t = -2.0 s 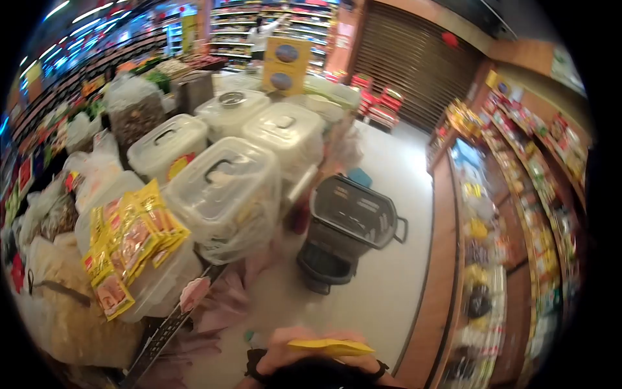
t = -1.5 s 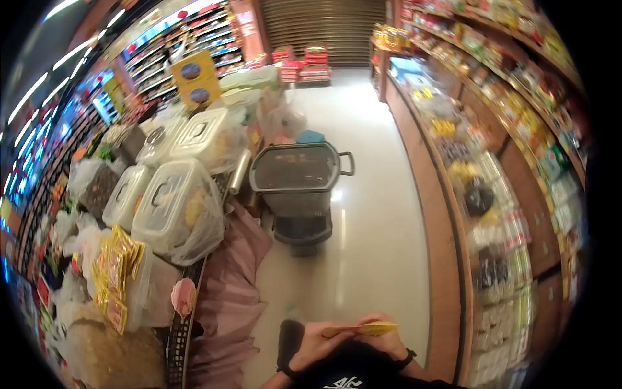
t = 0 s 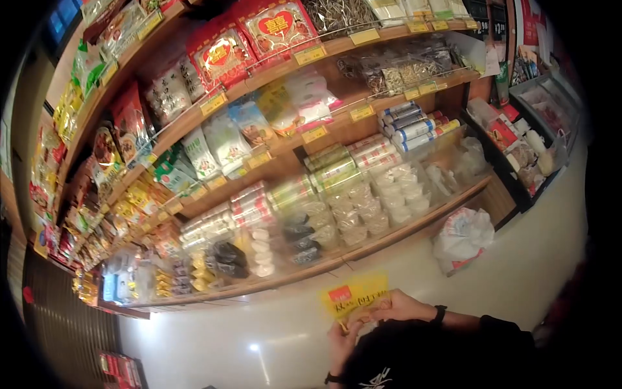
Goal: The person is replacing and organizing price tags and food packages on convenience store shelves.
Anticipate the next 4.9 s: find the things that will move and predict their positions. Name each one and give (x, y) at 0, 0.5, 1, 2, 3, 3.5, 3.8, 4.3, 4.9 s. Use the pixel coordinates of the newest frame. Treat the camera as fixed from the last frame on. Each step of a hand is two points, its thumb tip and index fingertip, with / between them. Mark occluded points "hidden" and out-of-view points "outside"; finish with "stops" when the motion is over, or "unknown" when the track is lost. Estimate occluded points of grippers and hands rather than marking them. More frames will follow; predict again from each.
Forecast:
yellow baking powder packet: (357, 301) (367, 278) (377, 253) (369, 113) (324, 70) (326, 60) (322, 60) (331, 62) (331, 62)
left hand: (358, 323)/(351, 319) (362, 301)/(361, 295) (369, 280)/(369, 275) (366, 141)/(360, 142) (337, 79)/(339, 80) (340, 85)/(338, 80) (336, 87)/(336, 82) (351, 78)/(348, 79) (401, 165)/(398, 168)
right hand: (372, 319)/(369, 310) (380, 297)/(378, 292) (389, 263)/(383, 253) (381, 119)/(377, 117) (333, 70)/(334, 73) (322, 68)/(321, 67) (322, 66)/(321, 66) (348, 62)/(343, 65) (405, 130)/(402, 132)

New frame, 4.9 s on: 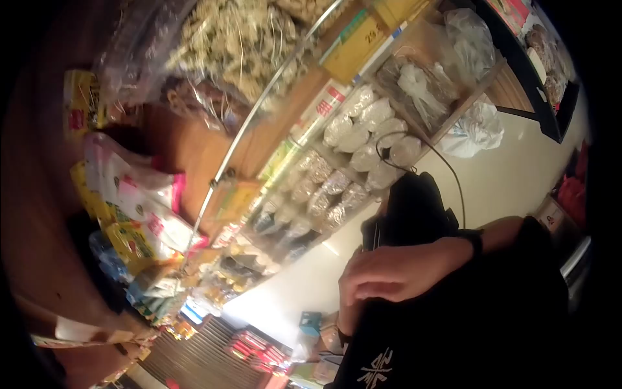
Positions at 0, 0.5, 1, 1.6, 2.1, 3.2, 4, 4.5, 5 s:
left hand: (367, 267)/(363, 249) (371, 319)/(358, 302) (389, 348)/(382, 344) (388, 354)/(384, 352) (396, 364)/(397, 361) (439, 368)/(440, 365) (447, 383)/(448, 382) outside outside
right hand: (361, 299)/(355, 303) (362, 344)/(358, 347) (383, 381)/(381, 379) (389, 366)/(388, 366) (366, 372)/(368, 369) (429, 380)/(430, 376) outside/(421, 388) outside outside

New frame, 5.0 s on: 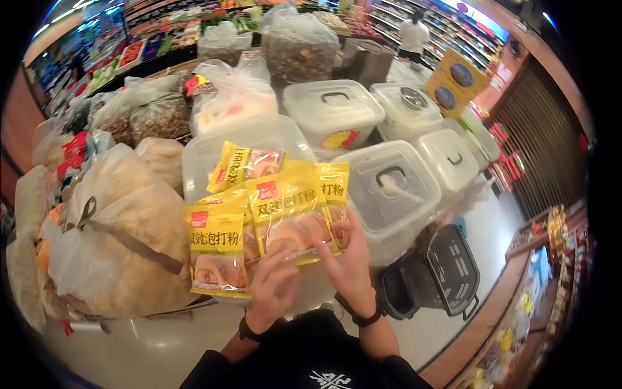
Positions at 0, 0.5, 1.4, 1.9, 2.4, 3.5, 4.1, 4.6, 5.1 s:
yellow baking powder packet: (291, 216) (308, 237) (331, 314) (368, 364) outside outside hidden hidden hidden
left hand: (297, 277)/(294, 266) (281, 282)/(259, 254) (304, 325)/(308, 307) (351, 371)/(357, 356) outside outside unknown
right hand: (317, 244)/(345, 211) (334, 277)/(362, 249) (318, 325)/(323, 315) (354, 374)/(372, 358) outside unknown

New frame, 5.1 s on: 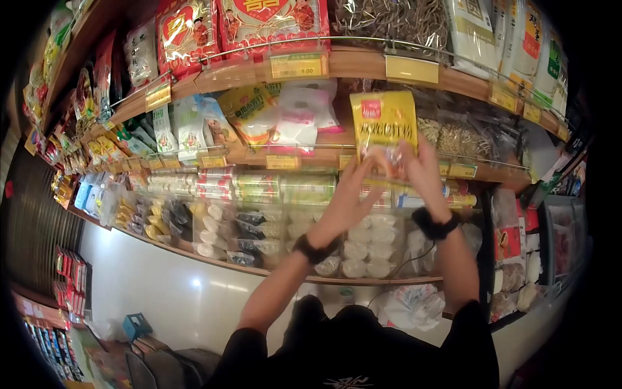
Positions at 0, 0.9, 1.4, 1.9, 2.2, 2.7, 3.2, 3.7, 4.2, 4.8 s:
yellow baking powder packet: (386, 136) hidden hidden hidden hidden (359, 87) (359, 87) hidden hidden hidden
left hand: (380, 182)/(372, 155) (367, 92)/(361, 86) (361, 97)/(360, 85) (346, 104)/(360, 105) (330, 269)/(341, 257) (338, 267)/(339, 256) (323, 301)/(323, 297) (320, 333)/(319, 326) outside outside
right hand: (402, 142)/(401, 134) (373, 85)/(378, 73) (352, 91)/(351, 81) (353, 103)/(352, 95) (359, 252)/(363, 224) (335, 277)/(334, 252) (362, 286)/(358, 286) (330, 343)/(314, 334) outside outside

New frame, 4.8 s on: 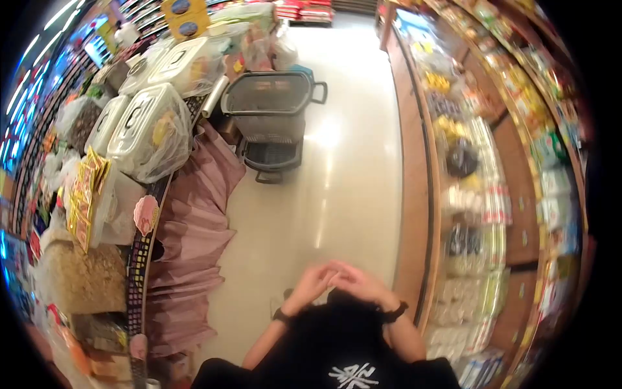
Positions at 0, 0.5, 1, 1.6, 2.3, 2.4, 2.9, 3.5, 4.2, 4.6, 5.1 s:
yellow baking powder packet: (89, 190) (89, 190) (89, 190) (89, 190) (89, 190) (89, 190) (89, 190) (88, 185) (129, 207) (166, 202) (257, 201)
left hand: (335, 273)/(338, 266) (317, 232)/(316, 229) (298, 226)/(294, 224) (202, 237)/(203, 235) (149, 233)/(145, 232) (137, 226)/(131, 229) (94, 182)/(79, 183) (91, 197)/(83, 190) (114, 215)/(115, 205) (143, 205)/(146, 200) (244, 197)/(249, 193)
right hand: (336, 282)/(330, 263) (330, 232)/(317, 221) (314, 221)/(300, 217) (216, 229)/(211, 224) (154, 216)/(153, 211) (145, 206)/(143, 201) (90, 166)/(85, 159) (83, 176)/(81, 167) (129, 209)/(136, 197) (162, 208)/(164, 196) (249, 195)/(256, 194)

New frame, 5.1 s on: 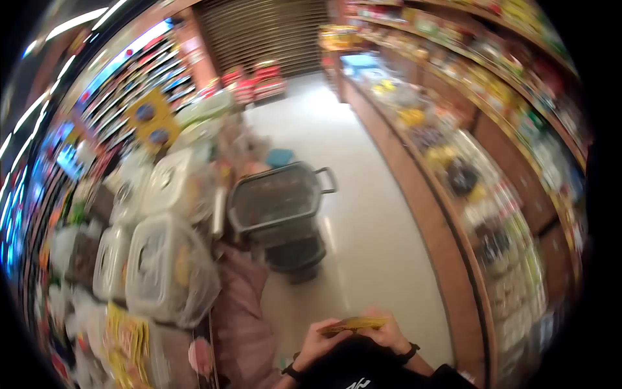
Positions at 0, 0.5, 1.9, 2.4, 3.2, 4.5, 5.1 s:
yellow baking powder packet: (354, 325) (439, 296) (515, 261) (541, 261) hidden hidden hidden
left hand: (350, 331)/(350, 325) (438, 299)/(438, 292) (508, 257)/(506, 258) (534, 267)/(534, 265) unknown
right hand: (358, 329)/(362, 324) (448, 299)/(447, 300) (520, 261)/(525, 260) (548, 273)/(548, 276) unknown

